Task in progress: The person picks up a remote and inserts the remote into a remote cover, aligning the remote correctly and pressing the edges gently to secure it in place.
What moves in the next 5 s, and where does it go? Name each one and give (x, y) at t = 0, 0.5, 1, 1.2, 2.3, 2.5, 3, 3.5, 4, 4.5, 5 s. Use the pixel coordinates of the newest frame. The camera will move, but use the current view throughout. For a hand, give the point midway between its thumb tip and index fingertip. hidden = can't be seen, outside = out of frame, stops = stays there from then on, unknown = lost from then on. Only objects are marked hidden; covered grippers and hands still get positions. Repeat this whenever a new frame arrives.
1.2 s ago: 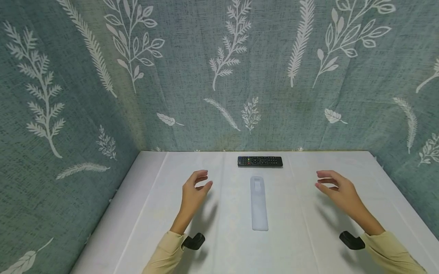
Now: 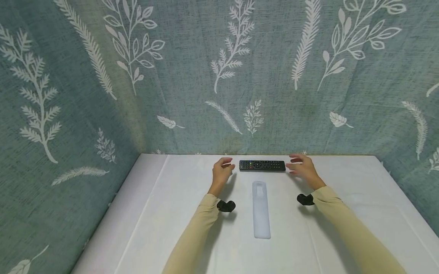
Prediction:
black remote control: (262, 166) (261, 165) (260, 162) (260, 162) (262, 172) (260, 174) (259, 180) (260, 184) (262, 184) (264, 184) (267, 183)
left hand: (228, 162) (234, 162) (231, 158) (231, 156) (234, 155) (235, 157) (238, 163) (240, 166) (248, 172) (250, 182) (252, 182)
right hand: (281, 160) (274, 162) (274, 162) (275, 163) (267, 181) (266, 182) (264, 188) (262, 185) (262, 180) (264, 179) (267, 180)

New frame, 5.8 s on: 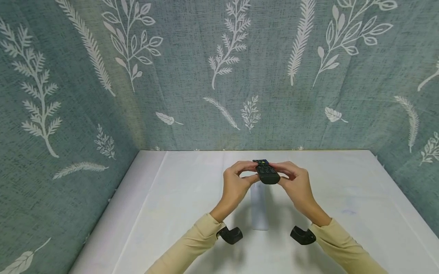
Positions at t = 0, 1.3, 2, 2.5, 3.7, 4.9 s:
black remote control: (266, 171) (262, 161) (261, 159) (260, 161) (256, 165) (253, 165)
left hand: (254, 170) (254, 159) (251, 156) (251, 159) (247, 162) (243, 163)
right hand: (264, 169) (261, 162) (258, 160) (258, 161) (256, 169) (257, 190)

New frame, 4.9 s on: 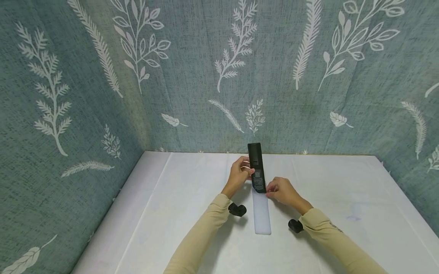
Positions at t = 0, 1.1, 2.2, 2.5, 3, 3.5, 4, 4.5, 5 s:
black remote control: (257, 168) (252, 166) (256, 170) (254, 168) (254, 170) (254, 168) (261, 167) (267, 162) (268, 156)
translucent silicone remote cover: (261, 207) (262, 207) (264, 210) (264, 204) (264, 211) (265, 210) (268, 210) (269, 208) (269, 204)
left hand: (247, 166) (243, 166) (247, 167) (244, 167) (245, 168) (244, 166) (251, 166) (254, 176) (254, 175)
right hand: (260, 193) (260, 192) (258, 194) (256, 191) (258, 193) (258, 187) (260, 183) (264, 179) (264, 174)

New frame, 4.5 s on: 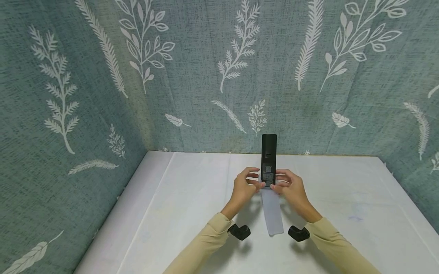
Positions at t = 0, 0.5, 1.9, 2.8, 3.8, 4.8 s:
black remote control: (269, 162) (270, 156) (276, 162) (270, 162) (265, 167) (264, 169)
translucent silicone remote cover: (271, 207) (271, 203) (264, 205) (270, 210) (265, 217) (262, 220)
right hand: (266, 178) (266, 174) (264, 170) (269, 168) (266, 176) (266, 175)

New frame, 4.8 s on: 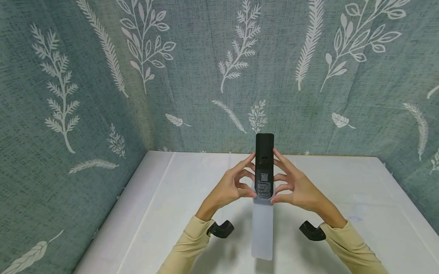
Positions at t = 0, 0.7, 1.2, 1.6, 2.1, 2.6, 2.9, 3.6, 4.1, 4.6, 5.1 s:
black remote control: (264, 169) (264, 170) (265, 172) (265, 172) (266, 173) (265, 173) (265, 174) (265, 174) (266, 175) (264, 180) (265, 181)

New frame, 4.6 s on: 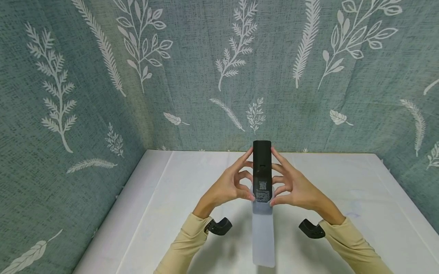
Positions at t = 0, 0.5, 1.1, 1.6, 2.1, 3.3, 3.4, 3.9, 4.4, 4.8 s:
black remote control: (262, 177) (262, 178) (262, 179) (261, 180) (262, 180) (261, 185) stops

